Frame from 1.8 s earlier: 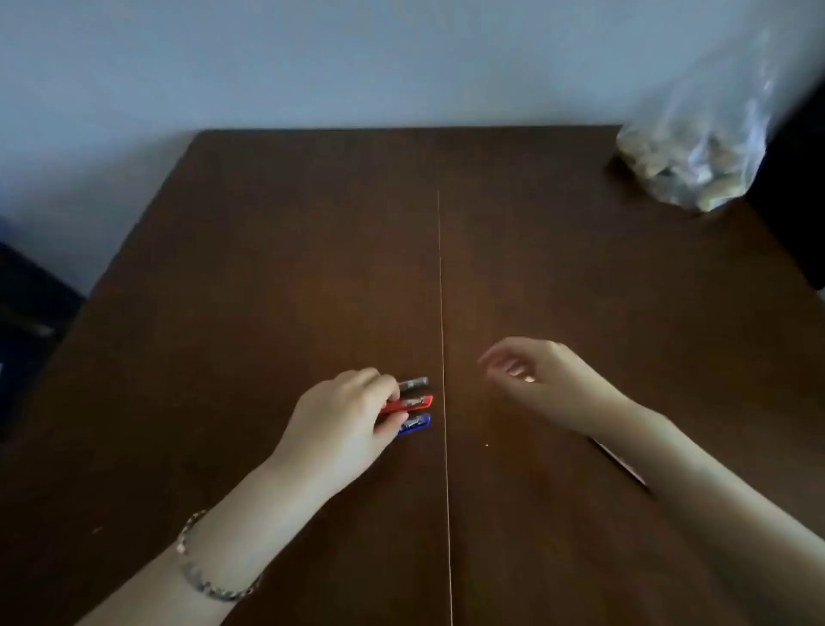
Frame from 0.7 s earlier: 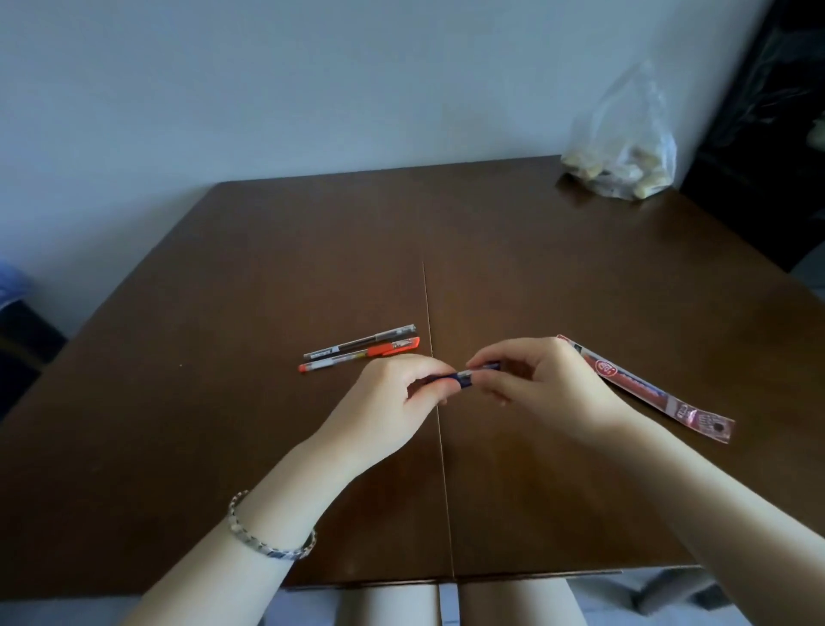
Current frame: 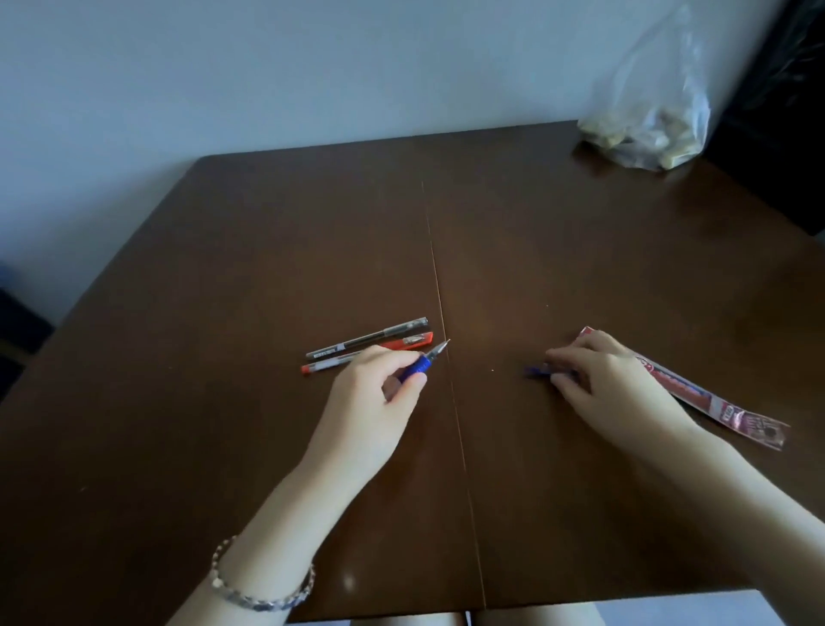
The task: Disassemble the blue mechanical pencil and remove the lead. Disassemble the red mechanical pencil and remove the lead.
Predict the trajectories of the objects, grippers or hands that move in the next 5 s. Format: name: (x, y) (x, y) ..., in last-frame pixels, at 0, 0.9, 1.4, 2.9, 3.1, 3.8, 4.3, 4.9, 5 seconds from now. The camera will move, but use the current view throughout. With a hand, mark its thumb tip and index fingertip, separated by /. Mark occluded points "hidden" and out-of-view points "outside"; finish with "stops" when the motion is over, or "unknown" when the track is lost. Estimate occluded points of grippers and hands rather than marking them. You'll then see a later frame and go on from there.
blue-grip pen barrel: (404, 374) (443, 424) (446, 388) (442, 377) (443, 370) (334, 417) stops
red-grip pen barrel: (357, 355) (357, 355) (357, 355) (357, 355) (357, 355) (357, 355) (401, 340) (450, 366) (439, 376)
red pen cap: (414, 341) (414, 341) (414, 341) (414, 341) (414, 341) (414, 341) (437, 326) (498, 342) (503, 345)
small metal pen nose cone: (440, 348) (496, 349) (497, 354) (484, 367) (509, 353) hidden hidden hidden hidden
left hand: (419, 370)/(422, 346) (471, 377)/(490, 385) (485, 373)/(491, 348) (469, 385)/(458, 374) (469, 377)/(462, 366) (409, 366)/(408, 353) (413, 332)/(408, 310) (459, 348)/(474, 377) (462, 345)/(473, 382)
right hand: (553, 372)/(542, 346) (487, 354)/(472, 361) (477, 357)/(484, 381) (473, 358)/(470, 365) (500, 355)/(501, 347) (579, 386)/(560, 364) (494, 332)/(495, 316) (486, 334)/(476, 348) (497, 345)/(483, 352)

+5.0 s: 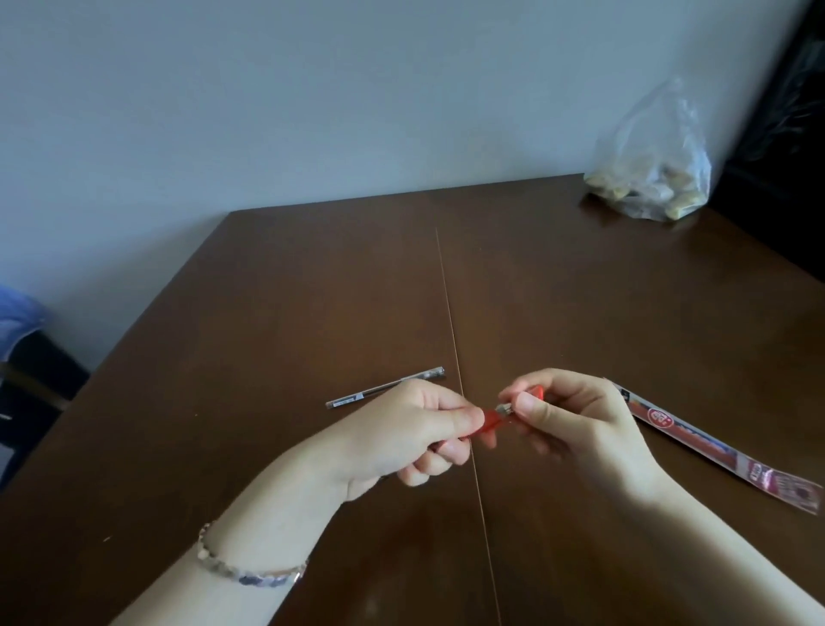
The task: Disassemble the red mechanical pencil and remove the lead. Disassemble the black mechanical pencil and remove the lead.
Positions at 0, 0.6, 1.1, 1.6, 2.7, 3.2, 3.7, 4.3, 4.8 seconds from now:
red-grip pen barrel: (458, 432) (407, 408) (461, 401) (457, 421) (460, 422) (463, 431) (465, 436) (405, 418) (383, 433)
small metal pen nose cone: hidden (451, 385) (503, 368) hidden (495, 409) (506, 412) (499, 423) (558, 437) (563, 439)
left hand: (480, 402)/(491, 439) (432, 391)/(432, 370) (484, 389)/(488, 373) (494, 406)/(506, 402) unknown
right hand: (513, 403)/(500, 410) (505, 383)/(514, 381) (484, 372)/(489, 395) (494, 387)/(494, 399) (488, 402)/(482, 401) (493, 420)/(485, 405) (496, 421)/(489, 421) (558, 438)/(535, 433) (562, 419)/(542, 414)

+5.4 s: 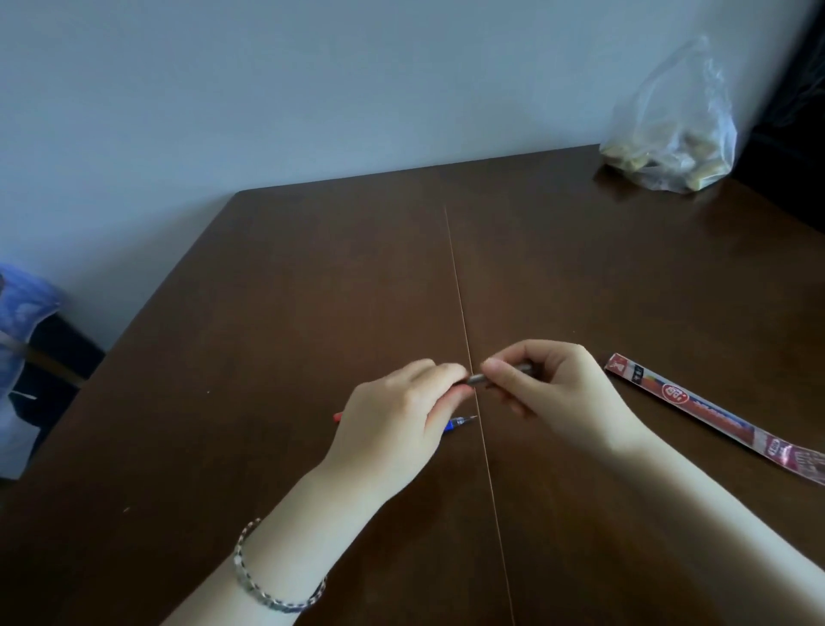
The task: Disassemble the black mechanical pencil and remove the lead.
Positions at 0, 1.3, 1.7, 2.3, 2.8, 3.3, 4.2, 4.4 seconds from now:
transparent pen barrel: (454, 383) (481, 409) (473, 421) (471, 420) (469, 426) (463, 423) (441, 420) (430, 419)
translucent gray pen cap: (511, 372) (533, 356) stops
small clear pen nose cone: hidden (531, 380) (539, 382) (535, 390) (531, 396) (547, 376) (533, 415) (533, 415)
black pen refill: hidden hidden hidden hidden hidden hidden (495, 396) (479, 407)
left hand: (467, 385)/(468, 372) (499, 400)/(502, 425) (515, 416)/(495, 391) (488, 418)/(487, 414) (493, 424)/(490, 422) (474, 428)/(472, 424) (467, 419)/(468, 413) (453, 418)/(453, 409)
right hand: (481, 361)/(478, 377) (532, 372)/(520, 382) (542, 379)/(523, 382) (533, 391)/(515, 397) (523, 392)/(507, 395) (545, 373)/(528, 373) (501, 394)/(490, 380) (503, 400)/(506, 403)

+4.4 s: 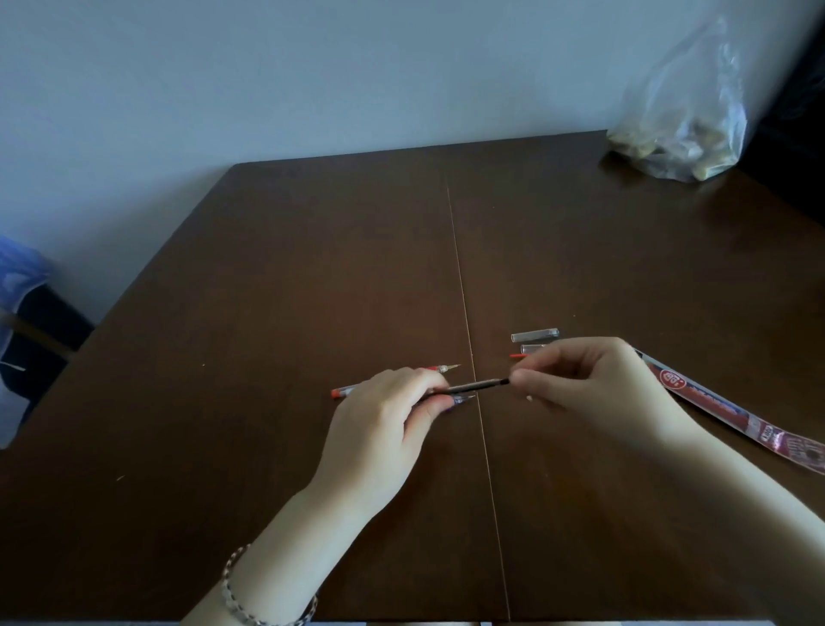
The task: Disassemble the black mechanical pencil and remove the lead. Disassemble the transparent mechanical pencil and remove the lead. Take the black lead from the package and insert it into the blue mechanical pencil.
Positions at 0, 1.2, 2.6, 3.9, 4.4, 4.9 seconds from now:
blue-grip pen barrel: (456, 400) (456, 400) (456, 400) (418, 399) (381, 413) (381, 413)
red-grip pen barrel: (351, 390) (351, 390) (386, 382) stops
transparent pen barrel: (432, 394) (395, 354) (384, 364) stops
black pen refill: (480, 385) (557, 319) stops
white pen refill with dark end: hidden hidden hidden (614, 296) (582, 313) (582, 313)
long red refill package: (715, 404) (715, 404) (715, 404) (715, 404) (684, 381) (613, 381)
left hand: (455, 394)/(454, 386) (414, 349)/(410, 334) (399, 369)/(398, 359) (420, 392)/(416, 381) (419, 405)/(422, 377) (500, 355)/(514, 317)
right hand: (505, 378)/(508, 381) (557, 349)/(547, 343) (603, 319)/(603, 316) (644, 309)/(638, 304) (670, 393)/(685, 378) (560, 377)/(560, 384)

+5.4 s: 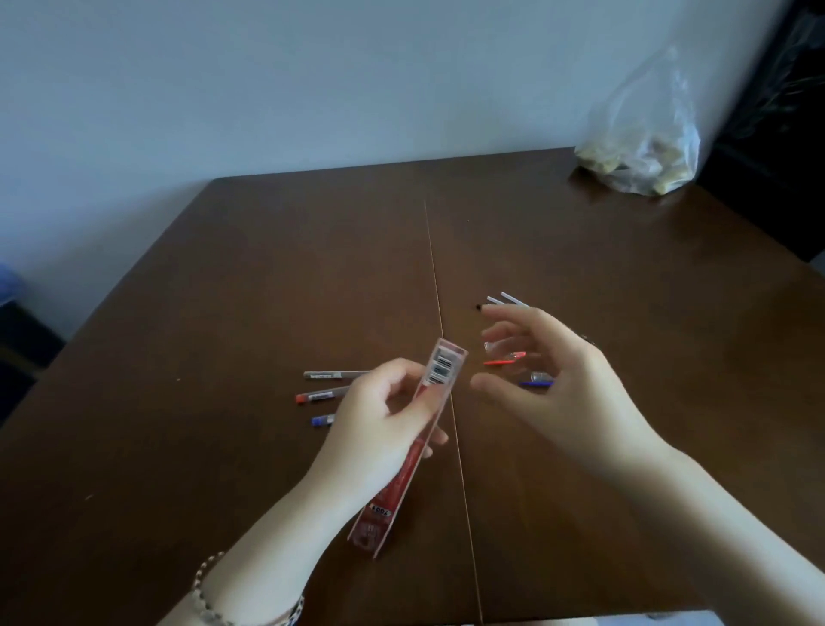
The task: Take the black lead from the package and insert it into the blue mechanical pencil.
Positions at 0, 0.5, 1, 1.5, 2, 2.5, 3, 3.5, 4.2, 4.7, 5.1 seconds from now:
blue-grip pen barrel: (327, 421) (327, 421) (327, 421) (327, 421) (327, 421) (327, 421) (327, 421) (327, 421) (381, 396) (404, 411) (401, 414)
long red refill package: (409, 447) (404, 432) (403, 443) (396, 447) (372, 435) (357, 455) (379, 467) stops
full dark blue pen refill: hidden hidden hidden hidden (490, 381) (580, 355) (535, 387) (518, 400) (514, 386) (496, 405) (474, 395)
left hand: (449, 381)/(450, 378) (455, 407)/(465, 402) (460, 419)/(475, 403) (457, 424)/(470, 424) (425, 406)/(437, 418) (424, 431)/(430, 409) (385, 391)/(386, 376) (394, 384)/(390, 365) (401, 393)/(402, 370) (415, 429)/(415, 407) (424, 413)/(429, 390)
right hand: (469, 378)/(472, 319) (486, 397)/(475, 390) (487, 404)/(474, 405) (474, 416)/(475, 416) (543, 356)/(553, 364) (555, 349)/(537, 349) (525, 389)/(518, 383) (516, 406)/(502, 396) (510, 394)/(494, 380) (513, 410)/(486, 401) (505, 389)/(496, 377)

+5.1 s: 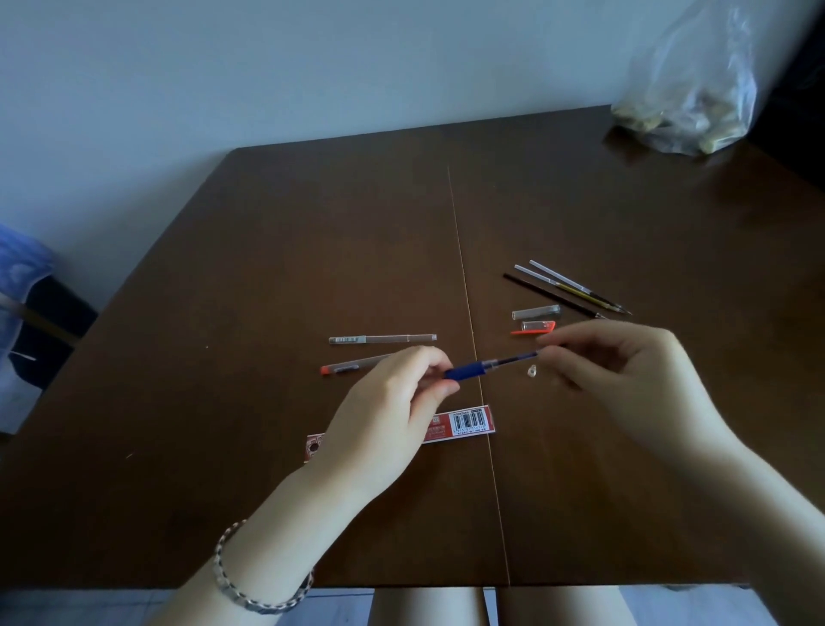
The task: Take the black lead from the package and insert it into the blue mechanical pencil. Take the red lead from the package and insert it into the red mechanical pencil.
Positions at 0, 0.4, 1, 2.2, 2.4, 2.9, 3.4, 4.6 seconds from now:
blue-grip pen barrel: (432, 378) (413, 404) hidden (375, 379) stops
long red refill package: (428, 428) (428, 428) (428, 428) (401, 441) (418, 436) (429, 417) (431, 407) (417, 416)
full dark blue pen refill: (505, 361) (493, 387) hidden hidden hidden hidden hidden hidden
left hand: (452, 380)/(457, 357) (496, 393)/(491, 383) (465, 390)/(474, 407) (465, 424)/(460, 395) (468, 425)/(474, 406) (471, 422)/(488, 399) (481, 402)/(492, 403) (464, 405)/(467, 408)
right hand: (538, 356)/(529, 343) (498, 374)/(494, 383) (540, 356)/(540, 366) (483, 428)/(482, 396) (481, 417)/(477, 409) (518, 394)/(505, 397) (512, 393)/(499, 392) (555, 371)/(539, 358)

